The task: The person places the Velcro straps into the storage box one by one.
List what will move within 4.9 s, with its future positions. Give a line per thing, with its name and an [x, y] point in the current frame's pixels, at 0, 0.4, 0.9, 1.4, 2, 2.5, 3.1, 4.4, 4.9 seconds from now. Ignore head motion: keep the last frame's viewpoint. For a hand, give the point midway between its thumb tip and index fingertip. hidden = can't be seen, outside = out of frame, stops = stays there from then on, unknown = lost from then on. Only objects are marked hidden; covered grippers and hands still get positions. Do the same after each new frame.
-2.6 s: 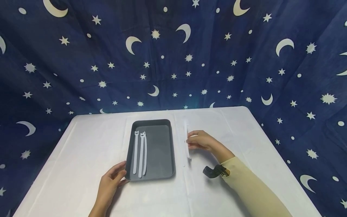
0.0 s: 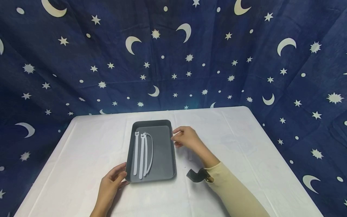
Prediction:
white Velcro strap: hidden [189, 144] [189, 144] [189, 143] [189, 143] [189, 143] [189, 141] [184, 135] [168, 139]
right hand: [173, 138] [193, 141] [192, 147] [192, 148] [191, 148] [192, 146] [192, 146] [186, 142] [171, 146]

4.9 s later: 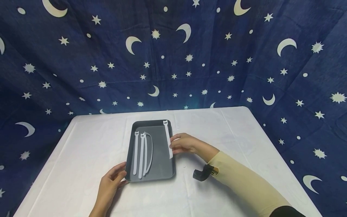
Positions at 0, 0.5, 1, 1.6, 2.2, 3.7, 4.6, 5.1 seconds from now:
white Velcro strap: [168, 139] [160, 145] [156, 148] [155, 152] stops
right hand: [171, 146] [160, 154] [158, 158] [158, 158] [184, 152] stops

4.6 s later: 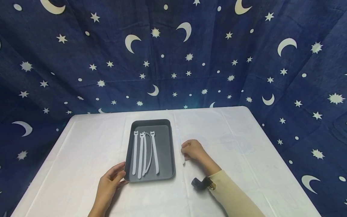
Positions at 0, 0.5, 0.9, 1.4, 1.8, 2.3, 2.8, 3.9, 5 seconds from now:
white Velcro strap: [182, 146] [180, 143] [180, 140] [180, 138] [179, 136] [179, 131] [170, 137] [160, 147] [159, 151]
right hand: [184, 152] [182, 150] [183, 147] [183, 143] [183, 142] [182, 141] [172, 145] [161, 154] [160, 158]

